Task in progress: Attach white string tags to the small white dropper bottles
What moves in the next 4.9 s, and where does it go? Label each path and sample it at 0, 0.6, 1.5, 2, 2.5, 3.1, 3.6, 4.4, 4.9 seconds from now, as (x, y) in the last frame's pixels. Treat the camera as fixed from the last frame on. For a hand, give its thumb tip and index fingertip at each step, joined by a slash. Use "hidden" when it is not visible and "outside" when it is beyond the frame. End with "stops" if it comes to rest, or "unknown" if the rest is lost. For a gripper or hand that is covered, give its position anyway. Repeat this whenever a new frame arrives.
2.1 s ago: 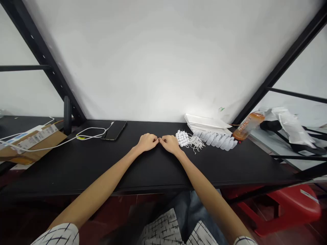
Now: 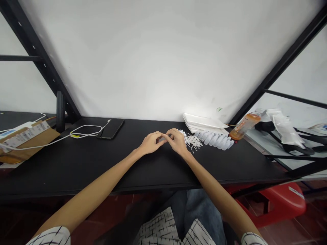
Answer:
left hand: (166, 140)/(164, 140) (161, 136)/(161, 134) (165, 138)/(166, 136) (166, 140)/(167, 138) (165, 140)/(167, 136) (165, 137)/(167, 134) (164, 136)/(165, 135) (165, 139)/(165, 133) (164, 140)/(164, 133)
right hand: (164, 134)/(165, 138) (199, 135)/(196, 134) (180, 129)/(178, 129) (169, 136)/(169, 136) (168, 137)/(165, 137) (166, 139)/(165, 132) (167, 138)/(166, 138) (166, 138)/(164, 135) (165, 139)/(163, 138)

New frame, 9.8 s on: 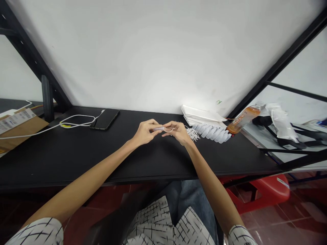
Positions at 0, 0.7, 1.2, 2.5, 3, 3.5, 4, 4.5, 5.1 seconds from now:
small white dropper bottle: (159, 129) (162, 128) (161, 128) (150, 126) (151, 128) (155, 129) (156, 132) stops
short white string: (169, 131) hidden hidden (158, 120) hidden hidden hidden hidden hidden
small white bottle cap: hidden hidden hidden hidden (166, 136) (165, 129) (161, 131) (161, 132) (161, 129)
left hand: (162, 130)/(164, 128) (160, 129)/(165, 127) (159, 128)/(162, 128) (155, 118)/(153, 127) (156, 123)/(157, 126) (158, 126)/(160, 130) (158, 130)/(157, 134) (159, 130)/(158, 135) (159, 127)/(158, 130)
right hand: (164, 130)/(163, 128) (164, 128)/(163, 125) (162, 129)/(161, 127) (170, 131)/(169, 132) (162, 136)/(163, 136) (163, 128)/(163, 128) (160, 131)/(160, 129) (160, 128)/(164, 137) (160, 130)/(159, 129)

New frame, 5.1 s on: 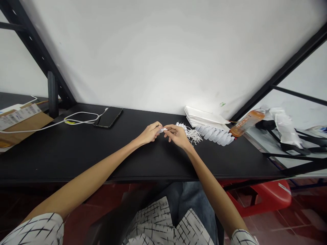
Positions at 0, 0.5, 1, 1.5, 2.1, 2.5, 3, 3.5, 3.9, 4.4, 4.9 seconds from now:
right hand: (163, 130)/(162, 129) (163, 132)/(163, 131) (165, 127)/(168, 138) (163, 131)/(162, 128) (165, 131)/(162, 129) (165, 127)/(166, 136) (165, 128)/(167, 130) (165, 127)/(167, 137) (163, 133)/(164, 129) (164, 132)/(164, 130) (163, 130)/(164, 132)

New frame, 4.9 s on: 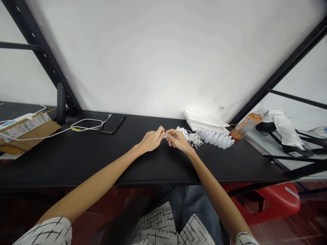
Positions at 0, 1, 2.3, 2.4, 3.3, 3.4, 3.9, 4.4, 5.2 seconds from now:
small white bottle cap: (165, 136) (164, 135) (164, 131) (164, 130) (164, 133) stops
right hand: (164, 134)/(165, 136) (165, 136)/(165, 136) (173, 129)/(171, 128) (174, 129)/(171, 128) (170, 132)/(169, 131) stops

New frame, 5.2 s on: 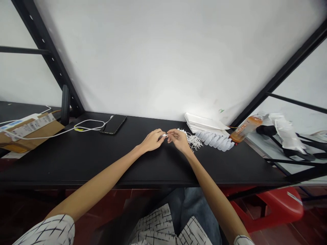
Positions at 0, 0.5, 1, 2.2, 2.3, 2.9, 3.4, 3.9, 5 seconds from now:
small white dropper bottle: (162, 137) (152, 130) (132, 124) stops
short white string: (167, 135) (157, 128) hidden hidden (131, 120) stops
small white bottle cap: (165, 135) (155, 130) (132, 121) stops
small white dropper bottle: hidden hidden hidden hidden hidden (202, 132) (201, 133) (197, 128) (164, 140)
left hand: (165, 137)/(167, 138) (155, 132)/(155, 131) (135, 126)/(133, 125) (145, 116)/(143, 110) (155, 125)/(155, 121) (163, 137)/(164, 138) (164, 138)/(165, 140) (166, 137)/(167, 136) (163, 141)/(162, 141)
right hand: (168, 134)/(168, 134) (170, 133)/(169, 131) (173, 134)/(171, 135) (198, 127)/(196, 126) (203, 128)/(201, 127) (200, 130)/(200, 129) (199, 131)/(198, 131) (194, 126)/(193, 126) (197, 136)/(194, 136)

